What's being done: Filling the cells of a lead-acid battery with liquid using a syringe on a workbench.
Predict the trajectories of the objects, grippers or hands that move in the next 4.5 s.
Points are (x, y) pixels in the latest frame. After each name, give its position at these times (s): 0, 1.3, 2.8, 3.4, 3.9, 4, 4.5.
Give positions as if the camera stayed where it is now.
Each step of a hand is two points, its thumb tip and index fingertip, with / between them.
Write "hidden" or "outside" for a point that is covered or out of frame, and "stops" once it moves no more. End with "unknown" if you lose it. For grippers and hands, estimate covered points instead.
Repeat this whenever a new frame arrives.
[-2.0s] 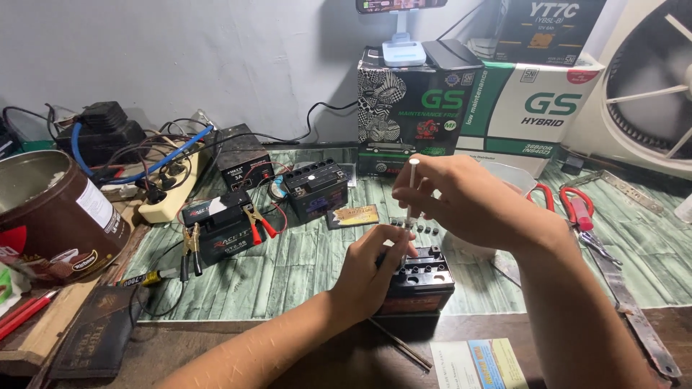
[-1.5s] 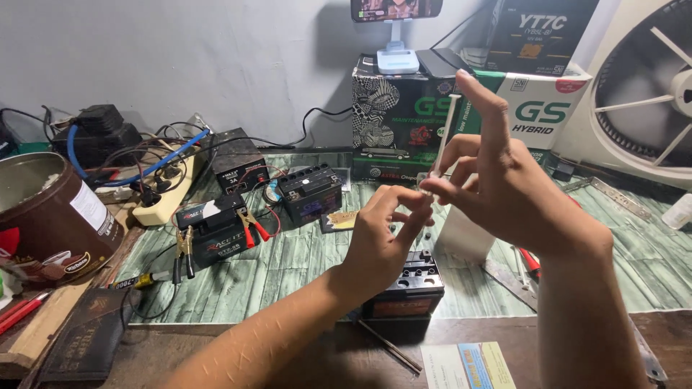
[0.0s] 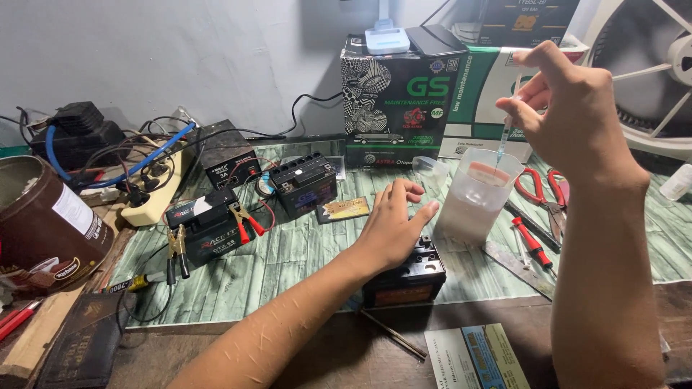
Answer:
thin clear syringe with white plunger: (507, 125) (531, 183) (448, 219) (430, 239) (444, 240) (442, 240) (433, 243)
left hand: (433, 204)/(422, 198) (417, 211)/(423, 226) (395, 243)/(380, 245) (392, 225)/(378, 222) (451, 233)/(451, 225) (453, 232)/(447, 225) (444, 231)/(449, 229)
right hand: (499, 109)/(520, 68) (557, 145)/(540, 149) (443, 227)/(451, 189) (421, 242)/(423, 221) (434, 241)/(441, 229) (439, 241)/(446, 232) (443, 235)/(444, 224)

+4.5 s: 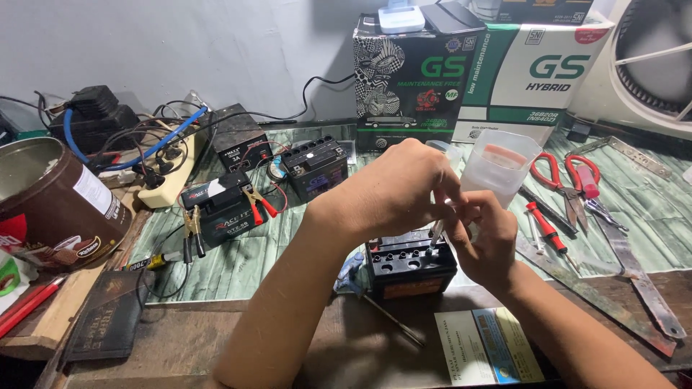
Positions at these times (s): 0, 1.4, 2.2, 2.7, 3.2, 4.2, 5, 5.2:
thin clear syringe with white plunger: (441, 223) (444, 208) (444, 215) (440, 221) (440, 223) (442, 211) (441, 220) (441, 217)
left hand: (452, 209)/(458, 207) (466, 170)/(469, 169) (466, 197)/(461, 188) (464, 203)/(428, 203) (452, 199)/(440, 201) (463, 173)/(442, 167) (453, 194)/(439, 189) (458, 191)/(436, 186)
right hand: (451, 215)/(452, 205) (446, 215)/(451, 216) (447, 218)/(451, 213) (441, 220)/(446, 219) (444, 216)/(441, 217) (442, 217)/(439, 226) (447, 219)/(449, 217) (446, 218)/(446, 218)

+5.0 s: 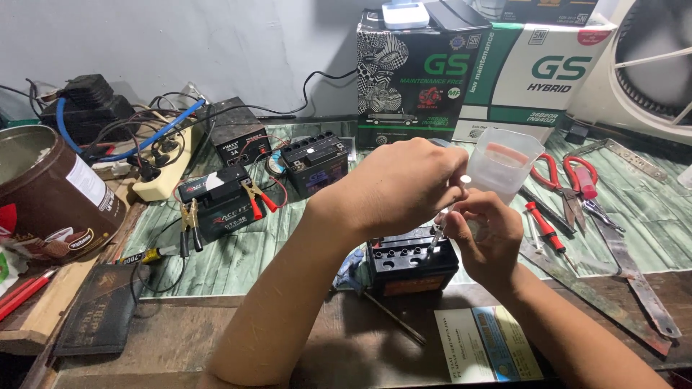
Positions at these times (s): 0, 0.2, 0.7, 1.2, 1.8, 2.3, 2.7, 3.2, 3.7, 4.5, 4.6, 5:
left hand: (459, 190)/(444, 185) (464, 187)/(442, 182) (468, 168)/(448, 168) (471, 173)/(472, 152) (470, 193)/(478, 179) (470, 177)/(483, 126) (477, 174)/(481, 131) (465, 185)/(461, 167) (465, 182)/(460, 178) (478, 172)/(477, 150) (476, 175)/(473, 154) (457, 189)/(441, 179)

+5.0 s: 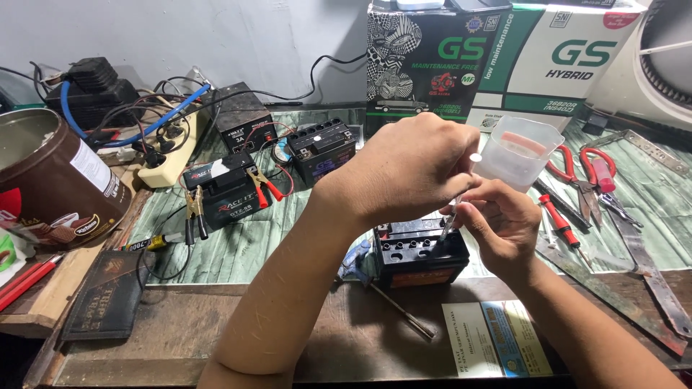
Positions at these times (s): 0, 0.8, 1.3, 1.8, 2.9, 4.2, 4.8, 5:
thin clear syringe with white plunger: (455, 204) (468, 193) (532, 169) (493, 177) (479, 194) (589, 101) (591, 84) (586, 91)
left hand: (470, 180)/(453, 170) (500, 160)/(488, 141) (528, 144)/(531, 96) (518, 154)/(517, 116) (498, 155)/(480, 151) (425, 90)/(415, 56) (413, 90)/(401, 58) (414, 90)/(400, 62)
right hand: (462, 207)/(462, 208) (474, 199)/(473, 200) (538, 176)/(535, 170) (494, 191)/(497, 186) (478, 199)/(488, 206) (590, 85)/(617, 95) (586, 75)/(654, 24) (586, 76)/(628, 45)

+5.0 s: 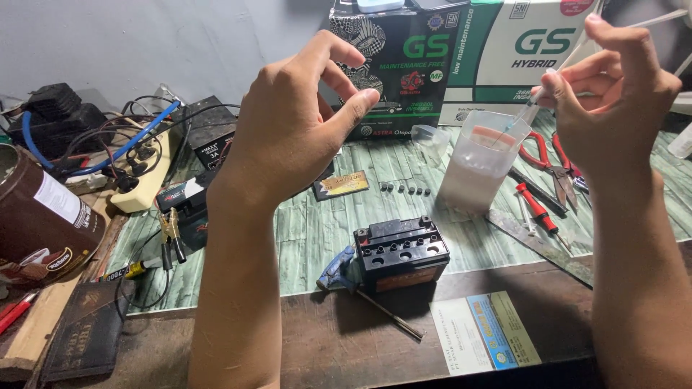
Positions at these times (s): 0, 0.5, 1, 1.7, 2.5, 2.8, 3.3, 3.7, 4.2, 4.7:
thin clear syringe with white plunger: (549, 82) (550, 96) (476, 171) (450, 184) (451, 206) (448, 208) (448, 207) (446, 207) (448, 193) (449, 190)
left hand: (377, 97)/(360, 70) (376, 98)/(360, 77) (391, 110)/(374, 90) (407, 122)/(389, 107) (478, 196)/(452, 181) (468, 175)/(444, 173) (449, 183)/(443, 181) (458, 179)/(453, 174) (454, 162)/(472, 132) (453, 161)/(470, 115)
right hand: (548, 67)/(584, 34) (568, 65)/(579, 52) (490, 153)/(501, 130) (451, 176)/(458, 151) (453, 201)/(470, 201) (451, 198)/(467, 198) (448, 198)/(463, 194) (447, 198)/(463, 196) (444, 198)/(458, 197) (443, 202)/(457, 197)

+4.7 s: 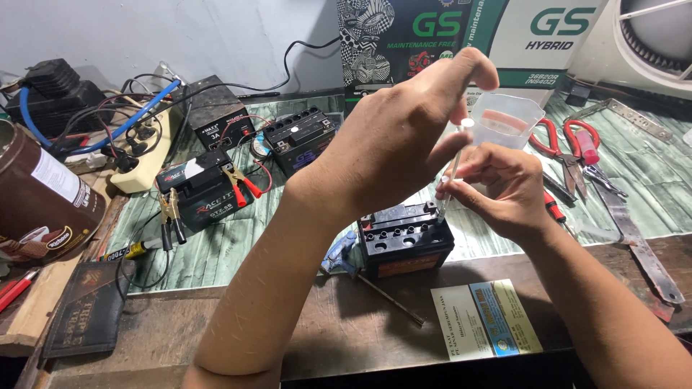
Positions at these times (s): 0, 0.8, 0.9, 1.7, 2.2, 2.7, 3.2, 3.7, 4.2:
left hand: (458, 143)/(479, 93) (470, 153)/(474, 132) (468, 149)/(476, 116) (473, 155)/(473, 125) (475, 155)/(443, 152) (473, 129)/(444, 129) (481, 133)/(458, 124) (469, 163)/(444, 160) (462, 158)/(440, 156)

